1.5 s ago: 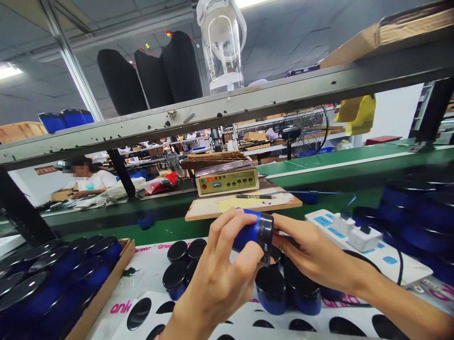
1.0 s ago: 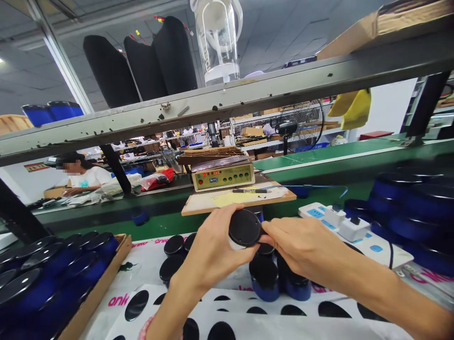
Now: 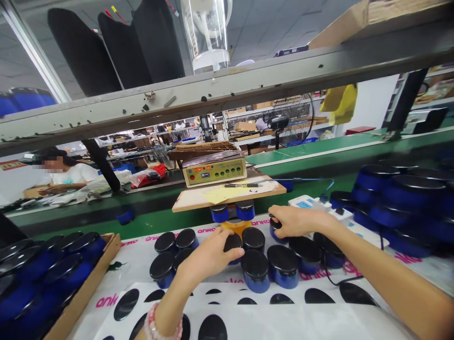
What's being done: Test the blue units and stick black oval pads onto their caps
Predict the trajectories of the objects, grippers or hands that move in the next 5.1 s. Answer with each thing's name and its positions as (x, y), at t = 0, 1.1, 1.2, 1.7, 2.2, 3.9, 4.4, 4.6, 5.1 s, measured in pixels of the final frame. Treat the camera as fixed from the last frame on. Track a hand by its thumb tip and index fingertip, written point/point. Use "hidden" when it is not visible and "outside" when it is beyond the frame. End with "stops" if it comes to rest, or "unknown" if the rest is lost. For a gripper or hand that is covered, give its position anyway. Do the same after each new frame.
blue unit with black cap: (233, 247) (245, 239) (234, 231) (207, 239) stops
blue unit with black cap: (253, 240) (253, 240) (253, 240) (258, 239) (265, 236) stops
blue unit with black cap: (255, 270) (255, 270) (255, 270) (255, 270) (250, 260) hidden hidden (242, 246) (244, 240)
black USB test cable: (340, 280) (365, 255) (366, 253) (371, 251) (373, 248) hidden hidden hidden (296, 292)
left hand: (241, 249)/(238, 239) (244, 259)/(244, 234) (236, 246)/(231, 222) (210, 252)/(209, 231) (262, 279)/(254, 245) unknown
right hand: (280, 233)/(277, 225) (238, 240)/(243, 234) (236, 233)/(242, 229) (256, 238)/(256, 229) (285, 269)/(266, 248) unknown

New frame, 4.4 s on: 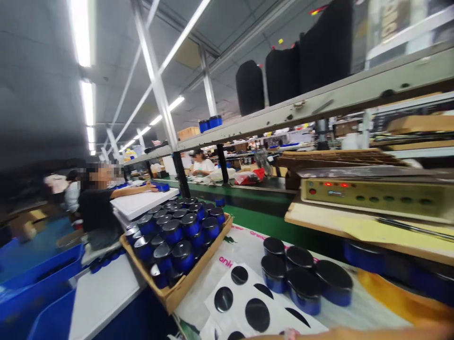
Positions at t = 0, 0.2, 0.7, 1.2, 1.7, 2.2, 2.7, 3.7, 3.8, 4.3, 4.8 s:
blue unit with black cap: hidden outside outside (379, 313) (358, 328) (350, 315) (350, 315) (350, 315) (350, 315) (350, 315) hidden

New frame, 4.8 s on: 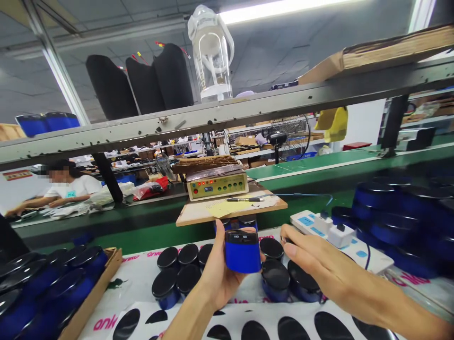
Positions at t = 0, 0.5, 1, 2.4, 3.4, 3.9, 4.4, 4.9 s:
blue unit with black cap: (243, 250) (255, 256) (256, 256) (248, 237) (253, 249) (249, 245) (230, 240) (250, 261)
black USB test cable: (368, 255) (367, 254) (367, 249) (370, 254) (364, 257) (365, 258) (373, 255) (376, 269)
left hand: (221, 221)/(254, 231) (240, 236)/(259, 238) (235, 226)/(261, 236) (264, 255)/(247, 219) (251, 263)/(261, 259) (256, 267)/(249, 226) (241, 257)/(236, 228) (252, 281)/(255, 247)
right hand: (280, 244)/(285, 258) (272, 250)/(283, 264) (275, 221)/(282, 234) (270, 244)/(269, 255) (266, 250)/(266, 260) (264, 256)/(268, 264) (270, 246)/(279, 254) (275, 288)/(274, 277)

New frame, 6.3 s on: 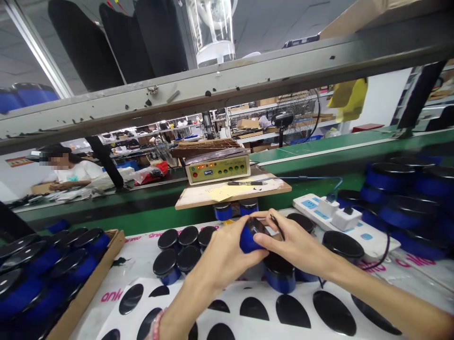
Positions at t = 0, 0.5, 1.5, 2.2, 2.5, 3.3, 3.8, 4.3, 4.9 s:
blue unit with black cap: (253, 234) (254, 242) (272, 232) (261, 249) (260, 259) (243, 268) stops
blue unit with black cap: (301, 225) (301, 225) (295, 217) (270, 227) (270, 227) (283, 228) stops
blue unit with black cap: (241, 239) (232, 234) (231, 240) stops
blue unit with black cap: (343, 249) (343, 249) (343, 249) (343, 249) (343, 249) (343, 249) (347, 250) (324, 232) (307, 231)
black USB test cable: (383, 257) (381, 257) (352, 274) (390, 259) (386, 263) (392, 259) (371, 290) (359, 285) (397, 280)
left hand: (262, 246)/(257, 215) (235, 247)/(233, 223) (252, 250)/(251, 231) (274, 276)/(270, 234) (263, 283)/(265, 242) (239, 288)/(243, 251) stops
right hand: (256, 232)/(255, 220) (254, 246)/(254, 239) (290, 223)/(296, 217) (259, 250)/(269, 248) (256, 242)/(268, 239) (275, 224)/(285, 223) (330, 235)/(338, 235) (312, 223)/(324, 224) (388, 198)/(413, 197)

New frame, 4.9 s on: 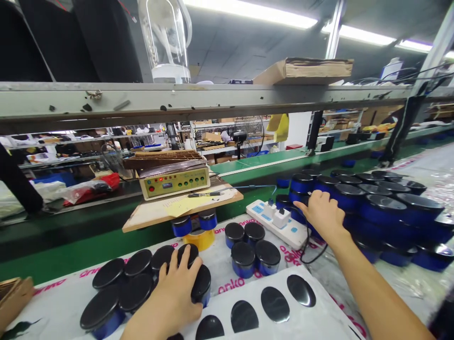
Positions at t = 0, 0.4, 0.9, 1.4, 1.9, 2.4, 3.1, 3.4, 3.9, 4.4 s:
blue unit with black cap: (319, 210) (249, 224) (193, 240) (191, 240) (200, 246) (202, 245) (182, 230) (218, 242) (218, 246) (218, 246)
black USB test cable: (312, 259) (299, 274) (289, 233) (293, 247) (286, 235) (286, 241) (283, 272) (323, 274) (323, 257) (323, 257)
left hand: (193, 307)/(201, 264) (204, 241)/(215, 222) (179, 222)/(194, 221) (195, 232)/(185, 221) (198, 249)/(199, 223) (201, 249)/(200, 225) (200, 231)/(183, 211) (226, 251)/(218, 231) (214, 292)/(204, 269) (217, 274)/(212, 250)
right hand: (301, 198)/(313, 196) (254, 212)/(262, 207) (212, 242)/(217, 256) (210, 244)/(215, 255) (211, 247)/(201, 212) (211, 243)/(197, 214) (248, 220)/(249, 228) (294, 167)/(301, 181) unknown

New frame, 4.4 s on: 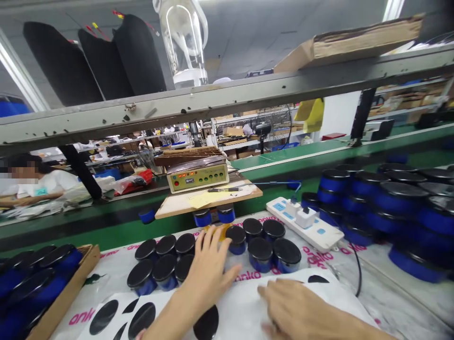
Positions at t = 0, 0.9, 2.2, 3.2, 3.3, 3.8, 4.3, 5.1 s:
blue unit with black cap: (253, 230) (253, 230) (236, 217) (223, 214) (220, 220) (232, 245) (225, 250) (225, 250)
blue unit with black cap: (260, 254) (260, 254) (260, 254) (260, 254) (248, 253) (251, 230) (249, 229) (244, 229)
blue unit with black cap: (274, 231) (275, 228) hidden (250, 225) (250, 225) (275, 225) (243, 223) hidden
blue unit with black cap: (236, 239) (255, 249) hidden hidden hidden hidden hidden hidden
black USB test cable: (358, 269) (339, 283) (300, 272) (308, 281) (315, 282) (332, 278) (302, 274) (297, 276)
left hand: (234, 263)/(230, 241) (271, 264)/(262, 238) (251, 225)/(245, 209) (233, 227)/(227, 204) (227, 231)/(223, 209) (231, 261)/(239, 235) (248, 242)/(242, 213) (235, 241)/(234, 210)
right hand: (265, 305)/(266, 282) (283, 231)/(285, 231) (241, 217)/(242, 212) (241, 236)/(246, 225) (247, 260)/(250, 244) (271, 222)/(272, 217) (247, 231)/(239, 212) (244, 220)/(247, 218)

